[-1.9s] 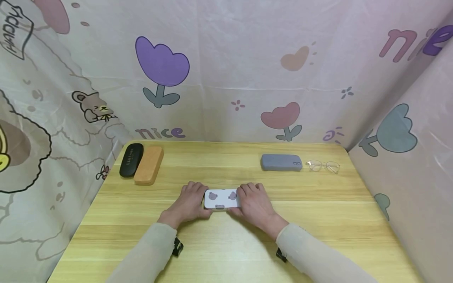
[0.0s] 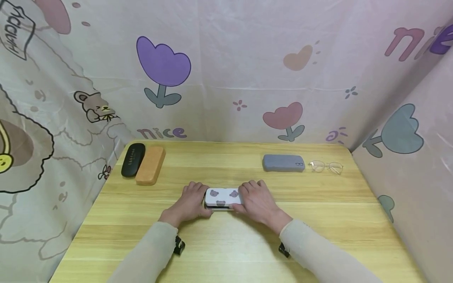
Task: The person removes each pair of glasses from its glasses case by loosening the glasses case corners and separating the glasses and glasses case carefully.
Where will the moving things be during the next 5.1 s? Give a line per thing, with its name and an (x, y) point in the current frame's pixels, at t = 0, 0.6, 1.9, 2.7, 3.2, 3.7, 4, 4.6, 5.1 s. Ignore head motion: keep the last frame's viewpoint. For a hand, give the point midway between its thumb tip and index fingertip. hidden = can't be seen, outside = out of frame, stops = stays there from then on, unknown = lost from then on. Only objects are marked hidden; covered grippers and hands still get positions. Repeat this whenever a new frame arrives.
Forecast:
black sunglasses: hidden (229, 201) (228, 199) (227, 198) (227, 198) (227, 198) (227, 199) (233, 200) (251, 199)
right hand: (232, 201) (234, 186) (228, 197) (229, 199) (227, 197) (229, 197) (229, 197) (233, 200) (250, 199)

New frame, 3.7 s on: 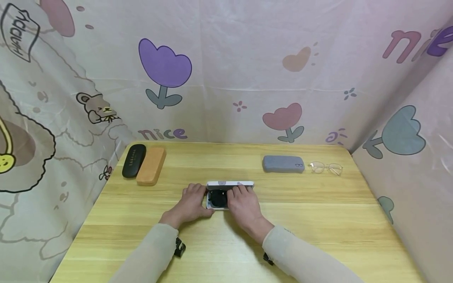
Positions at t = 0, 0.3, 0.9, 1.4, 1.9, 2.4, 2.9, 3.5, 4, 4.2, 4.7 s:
black sunglasses: (227, 198) (227, 199) (234, 200) (251, 199) (283, 195) (304, 194) (328, 189) (339, 187) stops
right hand: (229, 197) (229, 198) (233, 200) (250, 199) (281, 195) (303, 193) (328, 190) (339, 186) (336, 182) (317, 180) (247, 181)

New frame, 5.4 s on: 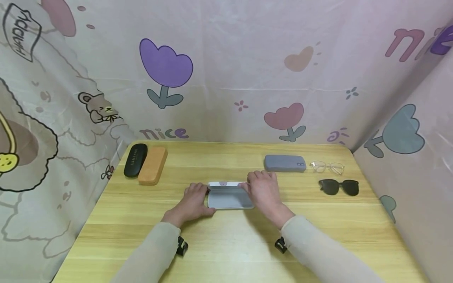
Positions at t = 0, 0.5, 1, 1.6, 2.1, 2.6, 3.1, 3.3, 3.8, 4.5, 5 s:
white glasses case with bear pattern: (231, 196) (231, 197) (231, 198) (230, 197) (230, 198) (230, 198) (230, 197) (231, 197) (231, 198) (235, 198) (257, 191)
left hand: (207, 201) (207, 202) (207, 203) (208, 203) (208, 203) (208, 203) (208, 203) (208, 203) (208, 200) (217, 214) (240, 206)
right hand: (241, 187) (241, 189) (240, 193) (240, 194) (240, 195) (240, 197) (240, 200) (241, 207) (238, 210) (244, 207) (266, 200)

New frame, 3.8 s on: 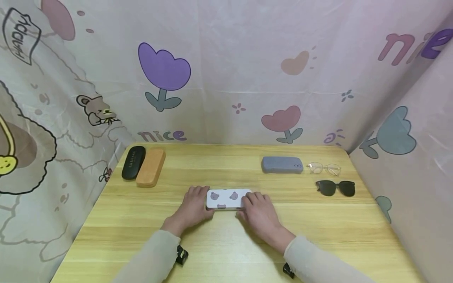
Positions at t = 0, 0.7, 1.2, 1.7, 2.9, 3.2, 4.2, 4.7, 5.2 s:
white glasses case with bear pattern: (229, 199) (233, 199) (255, 192) (275, 187) (288, 185) stops
left hand: (206, 201) (216, 215) (238, 207) (259, 199) (272, 197) (272, 197) (187, 171) (155, 169) (153, 172)
right hand: (236, 211) (242, 208) (264, 201) (284, 195) (285, 193) (280, 194) stops

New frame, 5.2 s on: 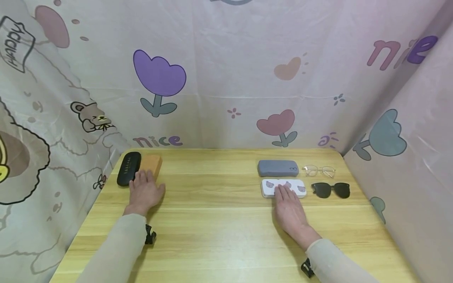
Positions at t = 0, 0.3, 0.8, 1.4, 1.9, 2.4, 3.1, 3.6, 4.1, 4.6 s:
orange glasses case: (148, 171) (155, 172) (169, 175) (190, 183) (204, 192) (207, 197) (210, 199) (212, 204) stops
left hand: (149, 177) (154, 179) (167, 183) (185, 192) (199, 202) (195, 203) (189, 202) (190, 207) stops
right hand: (275, 197) (274, 196) (259, 196) (226, 200) (213, 198) (215, 199) (218, 206) (220, 213) (220, 209) (219, 209)

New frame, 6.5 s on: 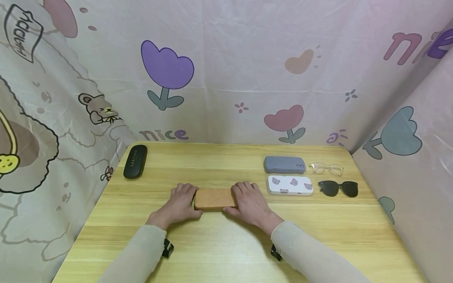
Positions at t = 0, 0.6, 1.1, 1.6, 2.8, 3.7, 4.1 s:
right hand: (224, 202) (224, 202) (224, 203) (224, 202) (224, 201) (226, 184) (227, 187)

